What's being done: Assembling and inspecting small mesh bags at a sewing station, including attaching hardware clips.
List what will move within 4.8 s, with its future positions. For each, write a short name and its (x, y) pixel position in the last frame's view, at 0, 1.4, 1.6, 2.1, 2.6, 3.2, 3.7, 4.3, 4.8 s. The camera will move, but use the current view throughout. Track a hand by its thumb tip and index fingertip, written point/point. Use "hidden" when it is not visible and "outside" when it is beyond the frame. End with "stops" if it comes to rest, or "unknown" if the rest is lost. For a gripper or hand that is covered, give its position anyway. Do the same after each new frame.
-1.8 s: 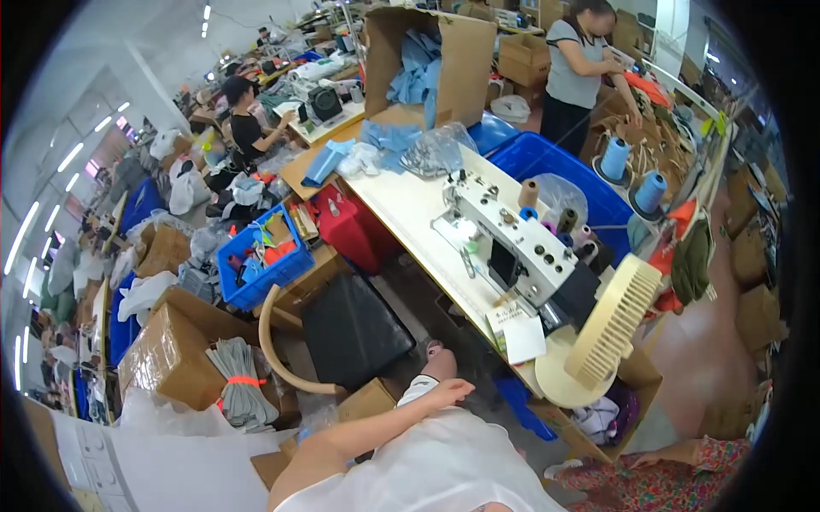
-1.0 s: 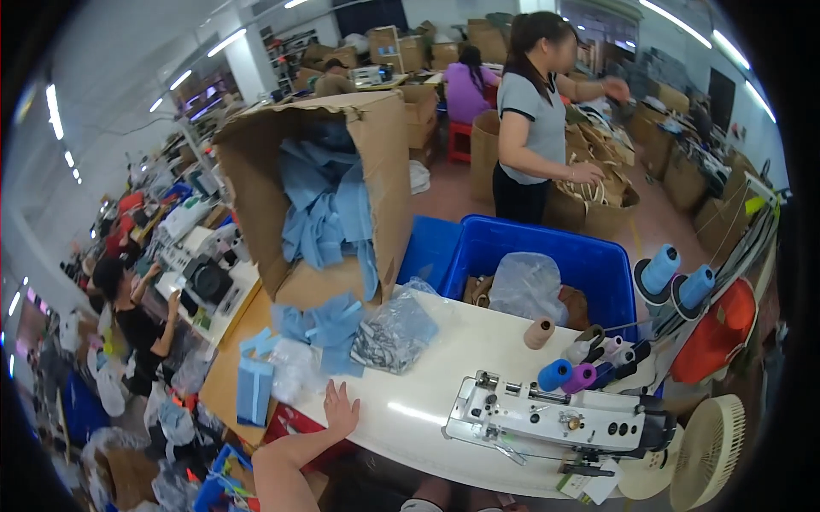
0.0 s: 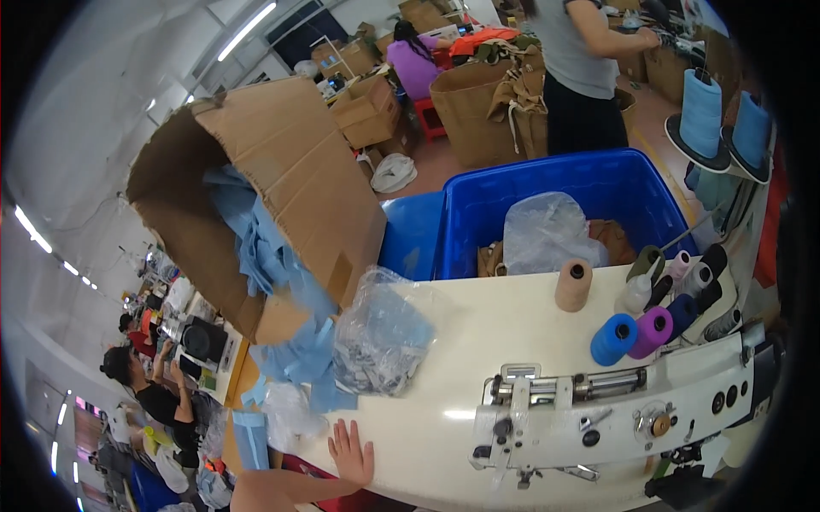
blue mesh bag piece with center seam: (328, 381) (319, 363) (285, 358) (320, 429) (394, 413) (401, 414) (421, 447) (415, 445) (403, 446)
left hand: (371, 446)/(350, 423) (352, 384)/(342, 374) (284, 354)/(278, 345) (289, 420)/(298, 402) (328, 412)/(324, 396) (367, 443)/(377, 439) (388, 469)/(395, 460) (434, 467)/(448, 453) (424, 467)/(431, 456)
right hand: (510, 476)/(515, 472) (566, 474)/(565, 470) (565, 480)/(569, 469) (565, 503)/(568, 489) (557, 508)/(560, 495) outside/(446, 506) (442, 485)/(434, 481) (468, 483)/(461, 477) (465, 487)/(449, 476)

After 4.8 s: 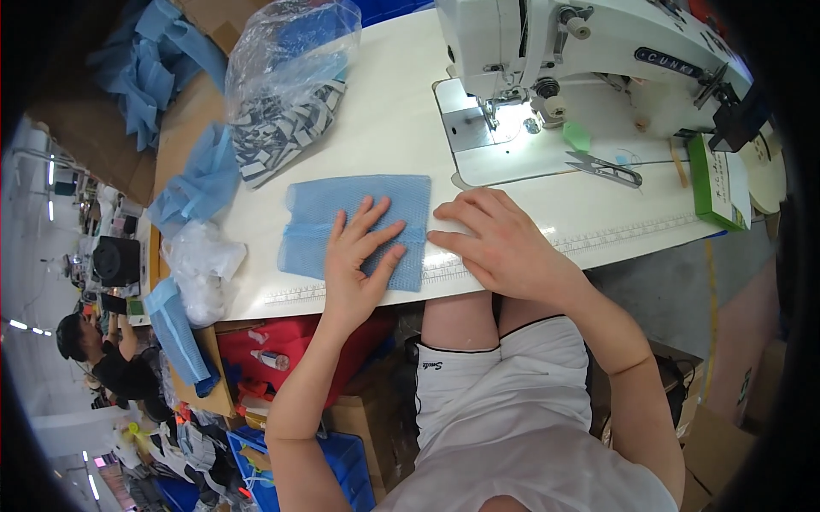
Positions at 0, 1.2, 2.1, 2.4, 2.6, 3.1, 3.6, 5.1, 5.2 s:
blue mesh bag piece with center seam: (355, 230) (359, 224) (369, 216) (374, 222) (374, 222) (374, 222) (374, 222) (374, 222) (368, 229)
blue mesh pouch with metal clip: (177, 332) (177, 332) (177, 332) (177, 332) (177, 332) (171, 335) (123, 328) (187, 236) (187, 236)
left hand: (395, 247)/(399, 223) (377, 237)/(391, 225) (395, 232)/(393, 213) (355, 240)/(346, 223) (244, 303)/(202, 302) (185, 357)/(177, 360) (135, 358)/(134, 345) (357, 252)/(324, 196) (391, 290)/(356, 204)
right hand: (470, 252)/(439, 236) (457, 251)/(436, 230) (469, 240)/(454, 221) (470, 238)/(455, 221) (469, 240)/(455, 223) (470, 238)/(456, 219) (469, 240)/(455, 222) (461, 249)/(448, 227) (460, 250)/(448, 228)

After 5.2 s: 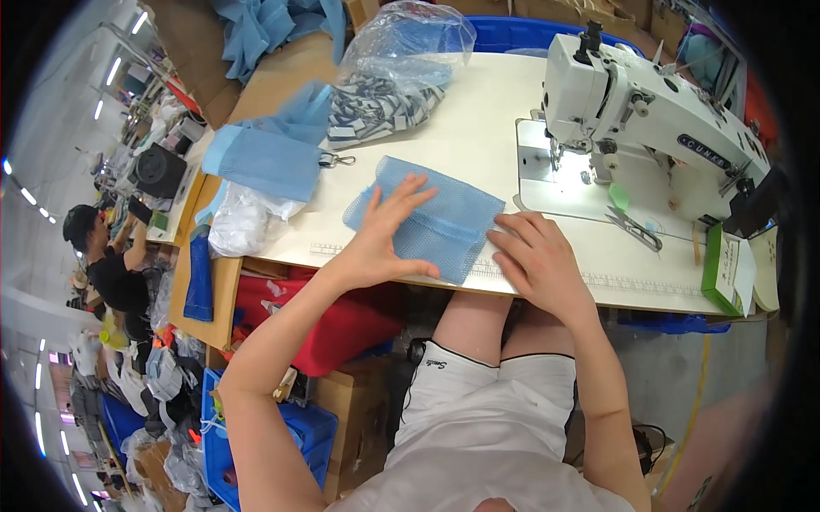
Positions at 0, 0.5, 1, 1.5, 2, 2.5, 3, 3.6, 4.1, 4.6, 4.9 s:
blue mesh bag piece with center seam: (427, 220) (423, 219) (430, 220) (461, 262) (462, 262) (469, 267) (463, 252) (455, 255) (480, 290) (448, 152) (414, 214)
left hand: (436, 273)/(431, 191) (479, 284)/(475, 217) (461, 231)/(463, 222) (472, 263)/(474, 200) (418, 169)/(466, 205) (460, 216)/(490, 208) (462, 236)/(460, 218) (459, 243)/(461, 223) (484, 269)/(504, 233) (421, 191)/(432, 173) (468, 248)/(462, 239)
right hand: (503, 258)/(499, 237) (505, 258)/(497, 231) (497, 264)/(495, 234) (510, 262)/(512, 245) (544, 231)/(529, 237) (532, 232)/(532, 232) (515, 258)/(522, 238) (518, 250)/(524, 238) (518, 250)/(523, 242) (493, 183)/(477, 172) (492, 236)/(485, 230)

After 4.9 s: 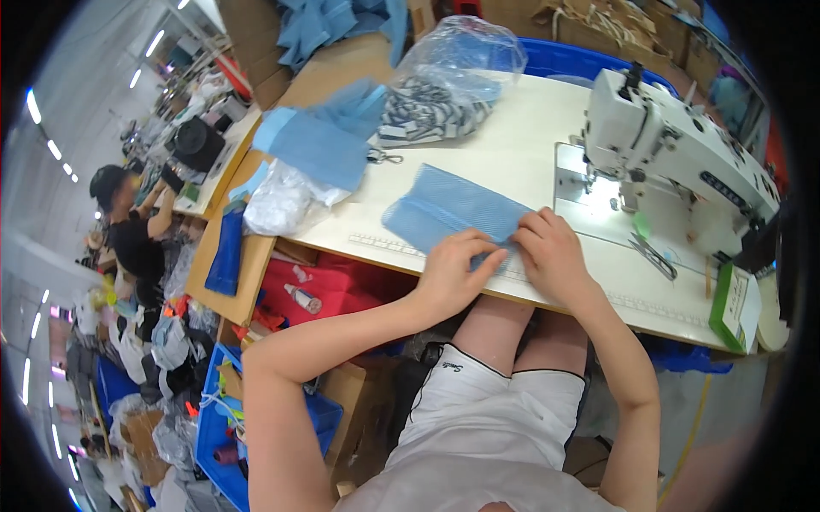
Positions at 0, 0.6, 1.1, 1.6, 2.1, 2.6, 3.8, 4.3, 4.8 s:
blue mesh bag piece with center seam: (455, 218) (450, 216) (473, 215) stops
blue mesh pouch with metal clip: (315, 148) (315, 148) (315, 148) (312, 145) (314, 131) (372, 180) (486, 241) (456, 223) (436, 213)
left hand: (500, 257)/(495, 248) (481, 239)/(476, 225) (468, 203)/(460, 198) (350, 177)/(352, 159) (267, 122)/(268, 112) (304, 155)/(304, 132) (426, 208)/(440, 207) (379, 206)/(406, 190) (396, 197)/(391, 170)
right hand: (523, 248)/(517, 241) (522, 255)/(512, 244) (527, 253)/(518, 245) (524, 253)/(518, 246) (523, 253)/(518, 244) (531, 246)/(526, 239) (493, 269)/(501, 287) (472, 286)/(472, 292) (474, 256)/(467, 239)

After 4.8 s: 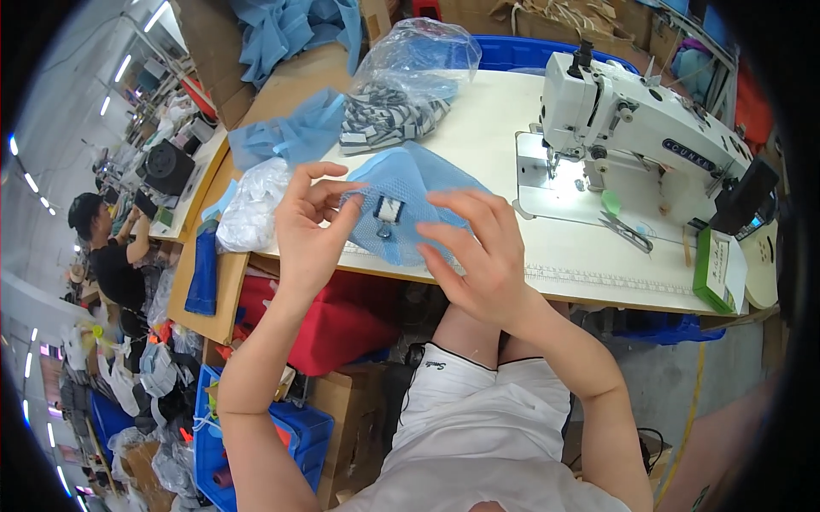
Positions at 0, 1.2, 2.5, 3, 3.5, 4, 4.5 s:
blue mesh pouch with metal clip: (395, 207) (397, 218) (341, 189) (351, 192) stops
left hand: (358, 198)/(350, 172) (380, 198)/(383, 182) (345, 183)/(343, 181) (357, 195)/(353, 192) (356, 196)/(353, 194) (368, 204)/(364, 201) (364, 199)/(362, 198)
right hand: (439, 248)/(429, 230) (448, 187)/(449, 195) (471, 247)/(472, 236) (500, 241)/(492, 231) (486, 250)/(476, 237) (487, 246)/(480, 236) (454, 221)/(463, 194)

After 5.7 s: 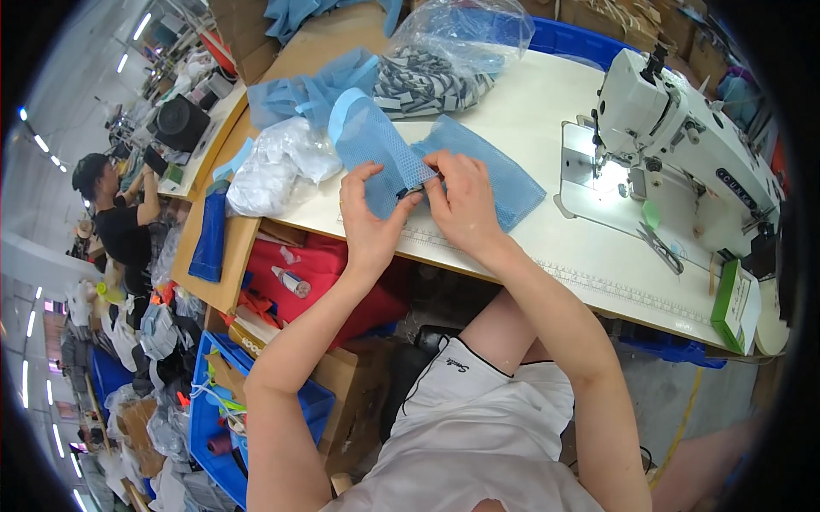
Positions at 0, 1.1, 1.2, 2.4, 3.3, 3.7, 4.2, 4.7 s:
left hand: (409, 198)/(378, 170) (376, 168)/(360, 153) (373, 164)/(352, 148) (389, 220)/(379, 188) (418, 212)/(373, 162) (398, 206)/(382, 172) (479, 236)/(490, 215) (521, 223)/(534, 208)
right hand: (432, 180)/(427, 168) (416, 185)/(411, 178) (414, 185)/(412, 180) (447, 179)/(436, 163) (415, 189)/(419, 173) (419, 194)/(421, 175) (530, 272)/(531, 251) (547, 258)/(556, 230)

